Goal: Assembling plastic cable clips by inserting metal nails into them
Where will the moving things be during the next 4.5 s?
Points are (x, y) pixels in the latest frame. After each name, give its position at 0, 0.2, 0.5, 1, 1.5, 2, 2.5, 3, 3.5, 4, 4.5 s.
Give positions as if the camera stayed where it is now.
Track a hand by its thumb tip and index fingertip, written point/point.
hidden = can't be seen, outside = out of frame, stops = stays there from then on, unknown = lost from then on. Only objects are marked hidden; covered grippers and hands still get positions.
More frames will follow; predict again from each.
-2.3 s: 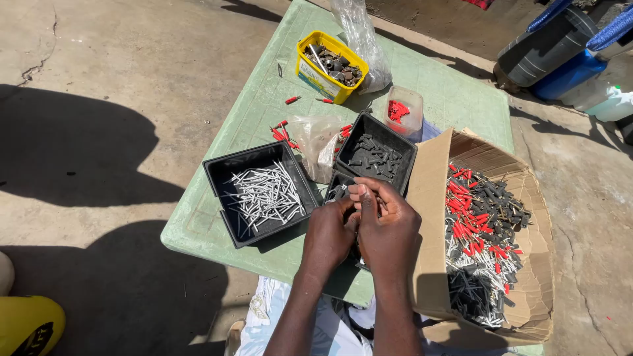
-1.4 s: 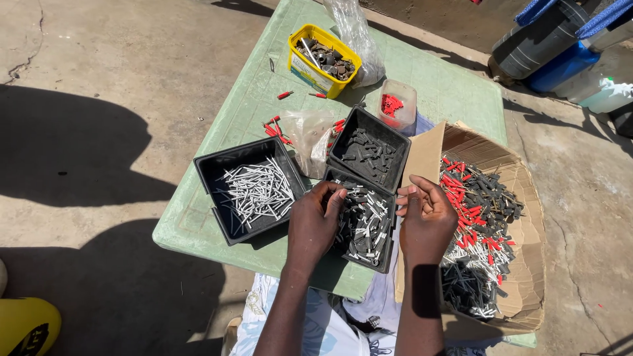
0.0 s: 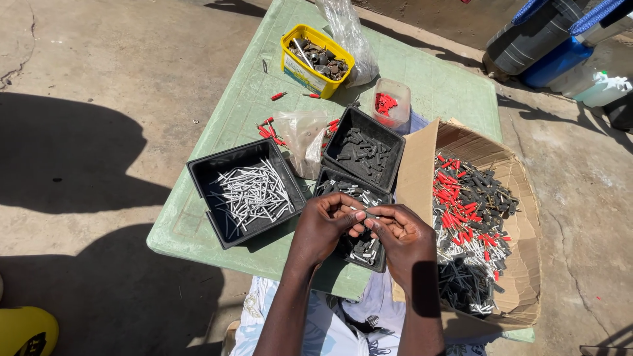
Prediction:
black plastic clip: (370, 215) (369, 213) (377, 219) (386, 216) hidden hidden hidden hidden hidden hidden hidden
silver-white nail: (358, 211) (358, 209) (344, 204) hidden hidden hidden hidden hidden hidden hidden hidden
black plastic clip: hidden hidden hidden hidden hidden hidden (373, 223) (374, 218) (397, 214) (391, 207) (382, 211)
silver-white nail: hidden hidden hidden hidden hidden hidden hidden (364, 217) (351, 207) (353, 196) (372, 206)
left hand: (366, 213)/(365, 209) (363, 212)/(363, 210) (351, 204)/(352, 205) (279, 180)/(260, 170) (286, 179)/(289, 176) (304, 184)/(307, 179) (340, 198)/(343, 192) (371, 216)/(375, 215) (342, 200)/(348, 202) (347, 193)/(350, 195) (367, 203)/(367, 204)
right hand: (367, 220)/(368, 209) (371, 218)/(373, 208) (383, 214)/(383, 208) (390, 215)/(388, 209) (398, 179)/(392, 174) (362, 239)/(354, 227) (374, 224)/(372, 223) (378, 222)/(379, 215) (399, 219)/(402, 211) (399, 210)/(398, 207) (386, 215)/(376, 209)

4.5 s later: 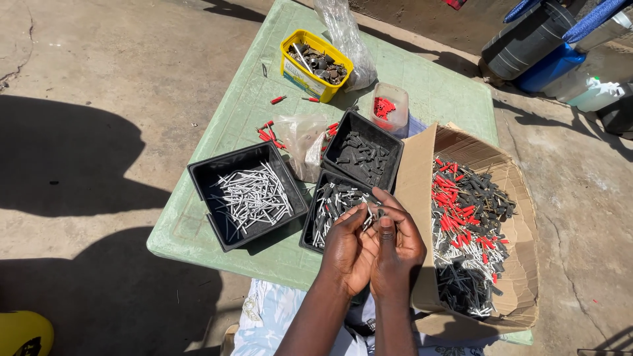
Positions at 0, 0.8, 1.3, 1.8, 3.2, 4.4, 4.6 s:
black plastic clip: (381, 213) (399, 215) hidden hidden hidden hidden hidden
black plastic clip: hidden hidden hidden hidden (359, 218) (362, 201) (374, 193)
left hand: (366, 206)/(366, 206) (262, 176)/(250, 167) (279, 177)/(268, 167) (314, 184)/(307, 171) (358, 209)/(341, 234) (326, 192)/(330, 198) (332, 192)/(337, 197)
right hand: (385, 217)/(375, 211) (402, 220)/(404, 216) (402, 179)/(402, 167) (357, 225)/(354, 218) (361, 224)/(357, 214) (370, 204)/(365, 198) (371, 197)/(371, 189)

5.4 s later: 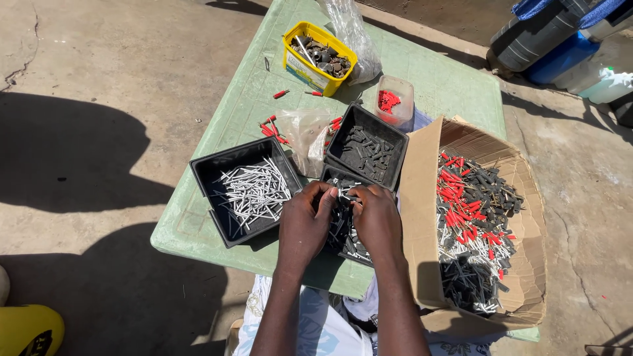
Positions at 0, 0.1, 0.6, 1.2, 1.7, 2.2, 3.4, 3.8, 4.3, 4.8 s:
black plastic clip: hidden hidden hidden hidden (371, 193) (383, 205) (401, 156) hidden hidden hidden
left hand: (331, 188)/(336, 193) (330, 188)/(335, 193) (347, 202)/(350, 192) (325, 187)/(332, 185) (336, 192)/(339, 179) (338, 196)/(343, 196) (319, 182)/(325, 178) (326, 180)/(333, 177) (371, 212)/(371, 190) (360, 207)/(366, 199)
right hand: (353, 205)/(351, 193) (355, 206)/(354, 194) (366, 195)/(365, 188) (349, 189)/(347, 183) (368, 193)/(366, 188) (387, 208)/(385, 200) (403, 162)/(406, 149) (374, 203)/(374, 189) (372, 219)/(371, 205) (377, 221)/(374, 208)

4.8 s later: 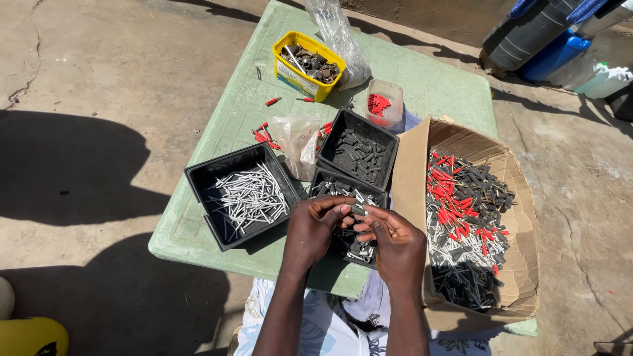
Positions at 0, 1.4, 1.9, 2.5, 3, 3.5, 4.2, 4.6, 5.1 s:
black plastic clip: (359, 210) (353, 216) (348, 210) (395, 225) (395, 221) (398, 228) (372, 165) hidden hidden
silver-white nail: (349, 207) (342, 211) (338, 208) (268, 194) hidden hidden hidden hidden hidden
left hand: (350, 205)/(356, 198) (341, 210)/(352, 211) (337, 204)/(347, 204) (256, 194)/(264, 190) (238, 194)/(238, 183) (244, 197)/(241, 189) (285, 188)/(285, 181) (305, 191)/(313, 185) (317, 194)/(326, 188)
right hand: (368, 219)/(365, 206) (348, 220)/(350, 205) (355, 217)/(357, 205) (397, 229)/(402, 219) (398, 223)/(403, 216) (401, 231)/(405, 224) (374, 169)/(373, 168) (375, 214)/(374, 201) (362, 209)/(365, 201)

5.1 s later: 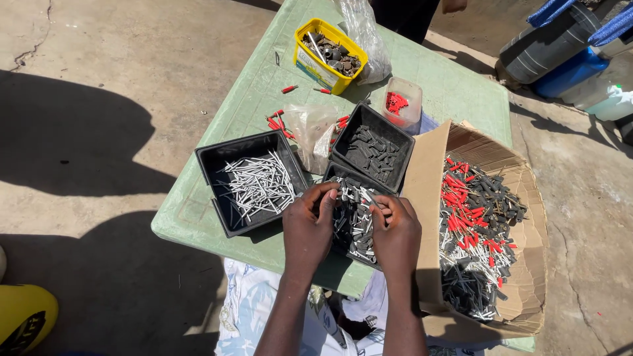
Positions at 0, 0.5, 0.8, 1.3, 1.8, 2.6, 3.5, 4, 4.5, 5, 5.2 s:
black plastic clip: (379, 205) (368, 215) (386, 218) (401, 165) hidden hidden hidden hidden hidden hidden hidden
silver-white nail: (372, 197) (361, 214) (345, 211) (353, 209) hidden hidden hidden hidden hidden hidden hidden
black plastic clip: hidden hidden hidden hidden hidden (377, 207) (383, 219) (397, 193) hidden hidden hidden
silver-white nail: hidden hidden hidden hidden hidden (367, 212) (349, 201) (308, 182) hidden hidden hidden
left hand: (332, 188)/(341, 183) (364, 212)/(366, 211) (340, 201)/(338, 198) (342, 202)/(348, 201) (264, 172)/(259, 155) (367, 212)/(358, 185) (338, 201)/(345, 206) (301, 188)/(302, 183) (316, 186)/(319, 177) (336, 193)/(340, 185) (359, 206)/(363, 190)
right hand: (372, 209)/(376, 200) (366, 223)/(370, 217) (386, 224)/(393, 219) (404, 165)/(400, 165) (385, 235)/(383, 224) (375, 206)/(381, 203) (387, 223)/(391, 215) (401, 196)/(400, 188) (350, 220)/(353, 205) (365, 213)/(370, 214) (371, 217)/(376, 213)

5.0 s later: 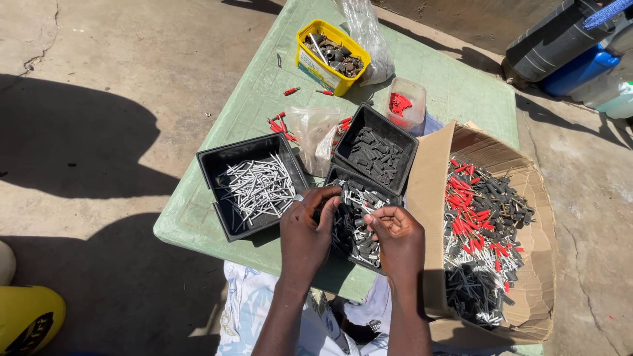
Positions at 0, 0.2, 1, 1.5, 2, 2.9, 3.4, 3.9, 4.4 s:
black plastic clip: (374, 218) (372, 219) (387, 228) hidden hidden hidden hidden hidden hidden
silver-white nail: (367, 210) (364, 211) (251, 194) hidden hidden hidden hidden hidden hidden
black plastic clip: hidden hidden hidden hidden hidden (370, 193) (384, 201) (403, 205) (394, 203)
silver-white nail: hidden hidden hidden hidden hidden (361, 209) (370, 212) (350, 203) hidden
left hand: (336, 197)/(339, 189) (359, 210)/(362, 193) (258, 187)/(268, 192) (278, 181)/(278, 173) (308, 189)/(311, 180) (344, 196)/(346, 188) (366, 215)/(372, 221) (345, 207)/(346, 226) (278, 184)/(272, 169)
right hand: (366, 216)/(372, 217) (372, 221)/(377, 216) (397, 220)/(385, 225) (395, 178)/(399, 162) (357, 207)/(356, 193) (368, 197)/(367, 198) (388, 202)/(384, 202) (404, 212)/(402, 205) (395, 210)/(397, 204)

